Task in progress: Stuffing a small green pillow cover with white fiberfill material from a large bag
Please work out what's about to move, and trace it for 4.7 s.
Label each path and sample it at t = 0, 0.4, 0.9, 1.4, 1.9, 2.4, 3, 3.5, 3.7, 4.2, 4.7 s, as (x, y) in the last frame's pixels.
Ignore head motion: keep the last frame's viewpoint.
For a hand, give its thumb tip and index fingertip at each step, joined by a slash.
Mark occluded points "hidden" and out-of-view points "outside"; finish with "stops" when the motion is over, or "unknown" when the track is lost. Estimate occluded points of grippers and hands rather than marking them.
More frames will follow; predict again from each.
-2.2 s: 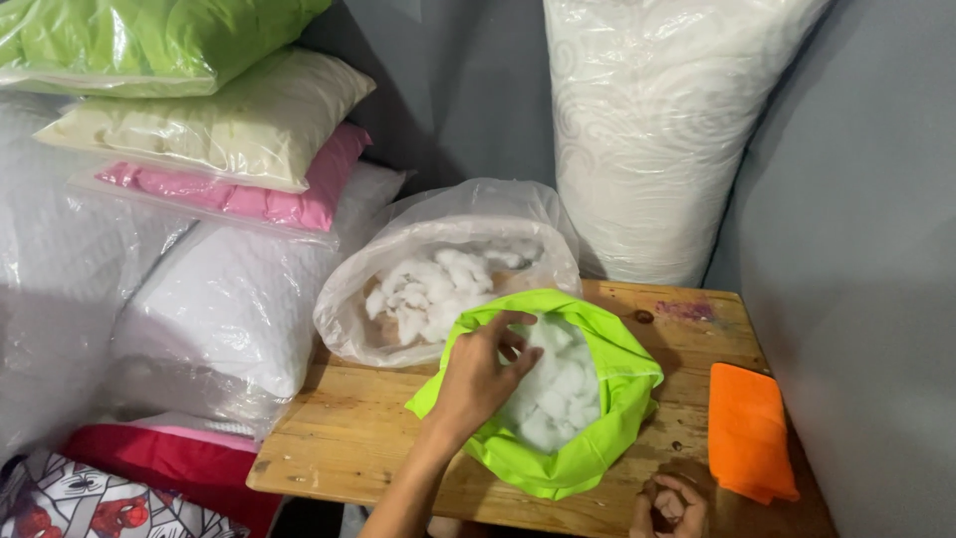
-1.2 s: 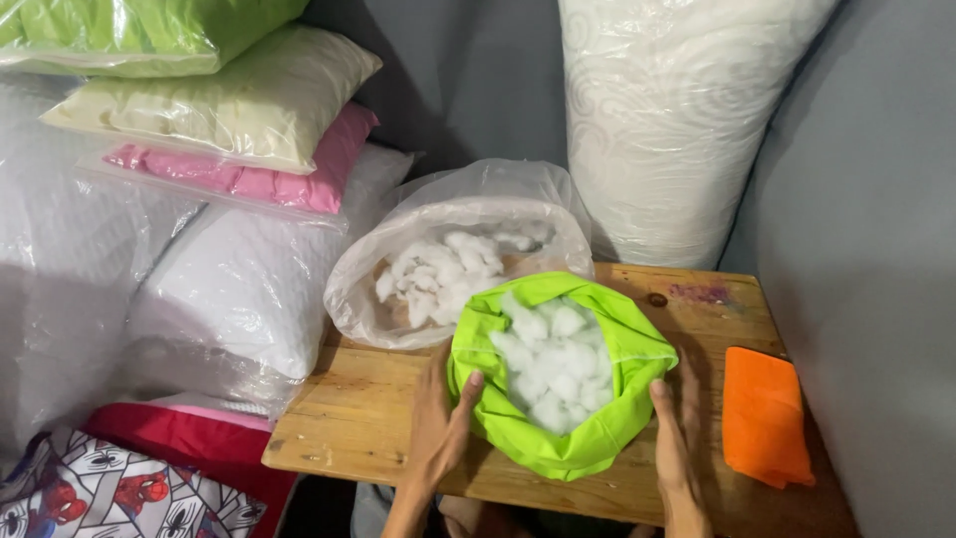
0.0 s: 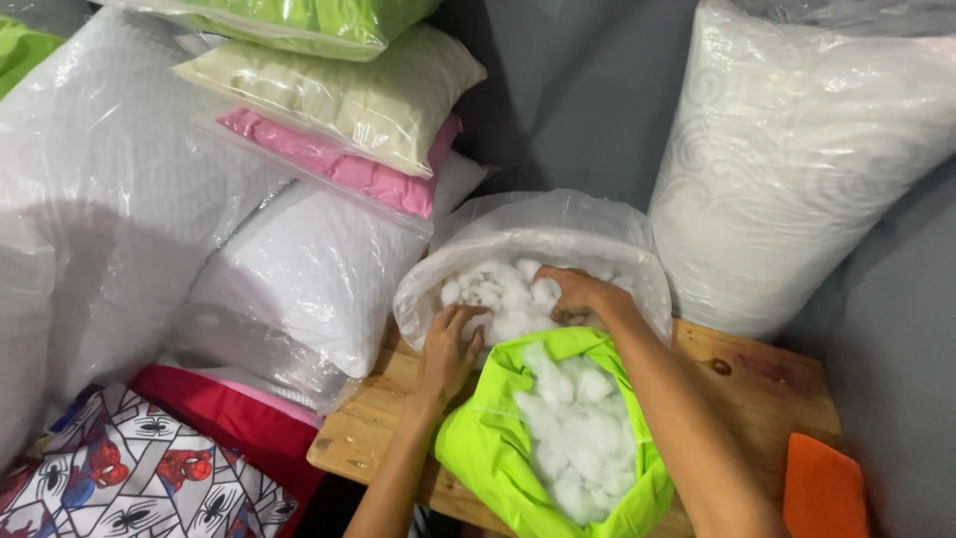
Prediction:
clump of white fiberfill: (520, 296) (519, 286) (537, 273) (589, 326) (634, 369) (652, 360) (656, 398) (667, 385) (659, 386) (611, 371) (606, 377)
left hand: (479, 331)/(483, 310) (467, 325)/(469, 306) (519, 310)/(495, 250) (554, 345)/(547, 305) (559, 363)/(555, 348) (594, 452)/(583, 434) (576, 388)/(579, 385) (615, 457)/(580, 405) (634, 434)/(609, 380) (596, 381)/(583, 360) (600, 375)/(581, 360)
right hand: (553, 320)/(535, 275) (553, 287)/(536, 266) (563, 288)/(538, 251) (584, 343)/(582, 299) (629, 390)/(623, 365) (647, 383)/(654, 344) (633, 394)/(633, 375) (654, 368)/(653, 348) (679, 344)/(640, 356) (606, 393)/(614, 358) (590, 412)/(597, 364)

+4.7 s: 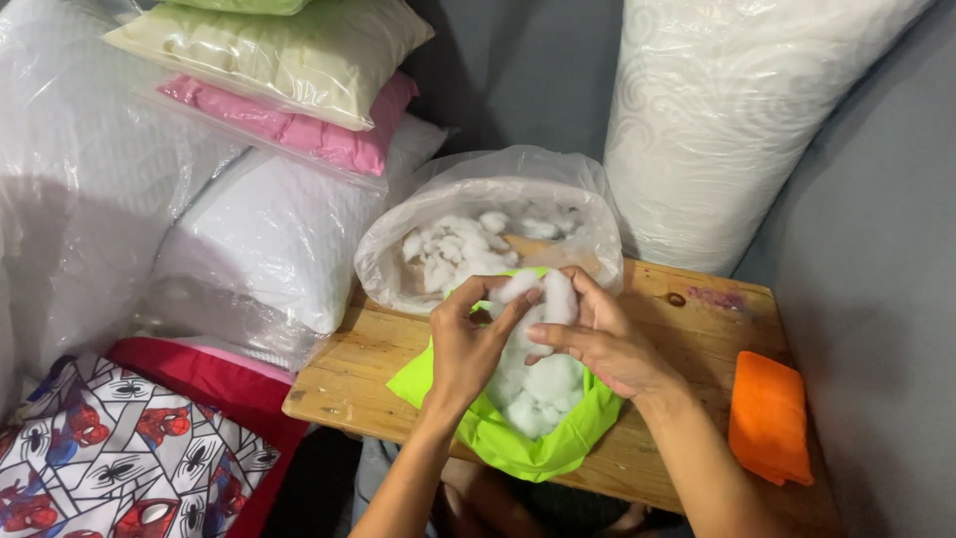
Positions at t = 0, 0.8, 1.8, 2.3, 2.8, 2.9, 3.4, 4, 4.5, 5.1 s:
clump of white fiberfill: (547, 303) (597, 302) (584, 300) (608, 293) (603, 299) (590, 312) (596, 311) (557, 284) (531, 305) (601, 283)
left hand: (533, 296)/(518, 286) (534, 418)/(514, 360) (518, 317)/(505, 293) (473, 294)/(461, 279) (532, 354)/(526, 351) (533, 362)/(530, 360) (520, 323)/(519, 305) (480, 304)/(457, 251) (532, 308)/(526, 293) (474, 282)/(471, 271)
right hand: (523, 328)/(531, 286) (562, 314)/(578, 308) (557, 310)/(557, 293) (589, 301)/(594, 297) (582, 310)/(590, 303) (572, 331)/(579, 324) (571, 330)/(588, 316) (552, 299)/(558, 279) (545, 310)/(547, 295) (607, 286)/(612, 264)

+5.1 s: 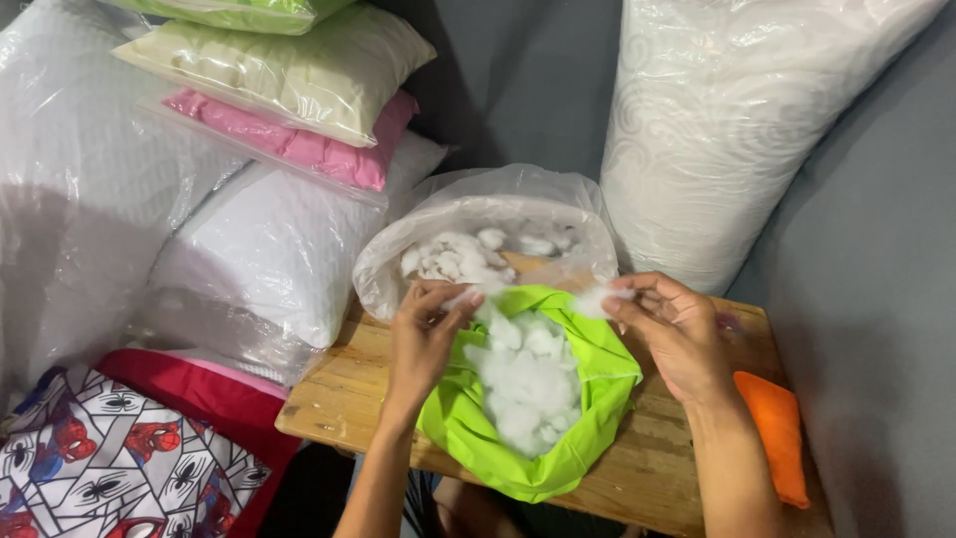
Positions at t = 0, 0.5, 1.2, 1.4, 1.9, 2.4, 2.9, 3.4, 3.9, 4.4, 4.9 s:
clump of white fiberfill: (600, 302) (584, 288) (539, 307) hidden hidden hidden hidden hidden hidden hidden hidden
left hand: (476, 299)/(473, 288) (536, 327)/(540, 321) (487, 291)/(480, 280) (468, 308)/(448, 318) (469, 290)/(465, 294) (461, 287)/(464, 296) (468, 286)/(470, 289) (472, 288)/(473, 292) (458, 292)/(462, 295) (456, 285)/(459, 304) (471, 303)/(470, 308)
right hand: (607, 305)/(611, 284) (587, 302)/(601, 290) (551, 322)/(545, 313) (532, 328)/(514, 331) (488, 352)/(481, 357) (488, 391)/(495, 365) (476, 403)/(489, 379) (481, 396)/(480, 371) (480, 392)/(484, 386) (483, 420)/(476, 387) (481, 384)/(472, 381)

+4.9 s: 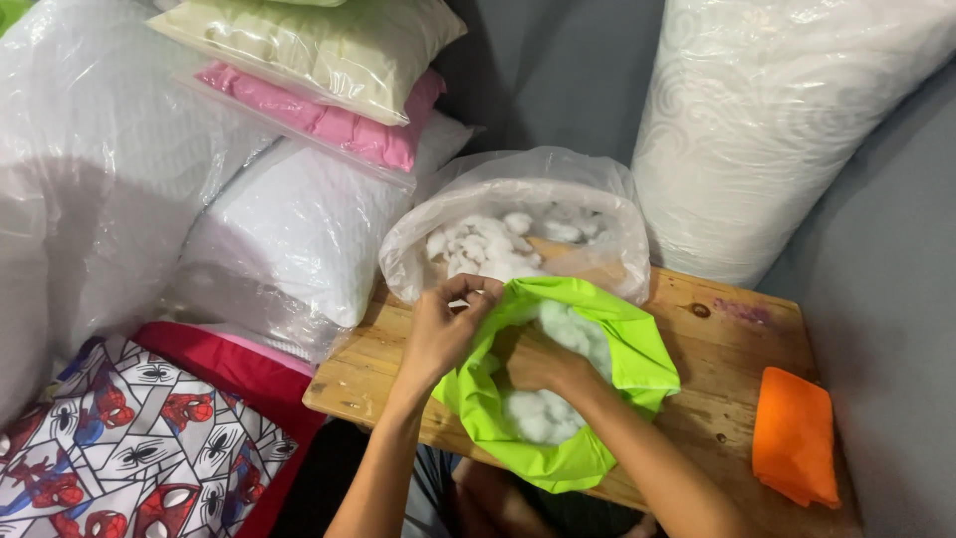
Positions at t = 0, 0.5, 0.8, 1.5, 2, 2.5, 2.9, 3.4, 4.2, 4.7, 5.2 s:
lime green pillow cover: (556, 383) (552, 377) (552, 377) (545, 380) (573, 385) (576, 379) (573, 388) (589, 391) (602, 376) (597, 380) (575, 364)
left hand: (503, 291)/(501, 295) (503, 401)/(488, 421) (493, 402)/(482, 429) (589, 403)/(607, 363) (619, 407)/(627, 389) (611, 391)/(641, 388) (601, 405)/(612, 341) (636, 403)/(610, 339) (520, 321)/(503, 326) (649, 457)/(641, 468) unknown
right hand: (506, 371)/(496, 367) (531, 400)/(518, 354) (531, 373)/(519, 364) (642, 389)/(656, 383) (683, 380)/(707, 402) (699, 386)/(713, 395) (691, 383)/(708, 398) (729, 393)/(744, 400) (756, 387)/(777, 394) (740, 368)/(768, 374) (539, 246)/(548, 235)

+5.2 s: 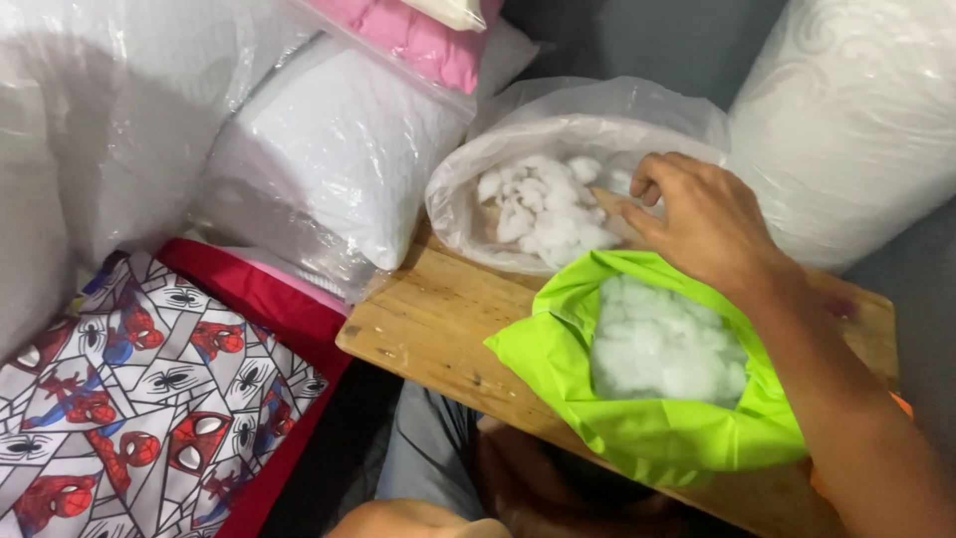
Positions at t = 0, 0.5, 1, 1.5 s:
right hand: (628, 209)/(640, 197) (544, 256)/(529, 165) (590, 200)/(560, 186) (606, 207)/(579, 214)

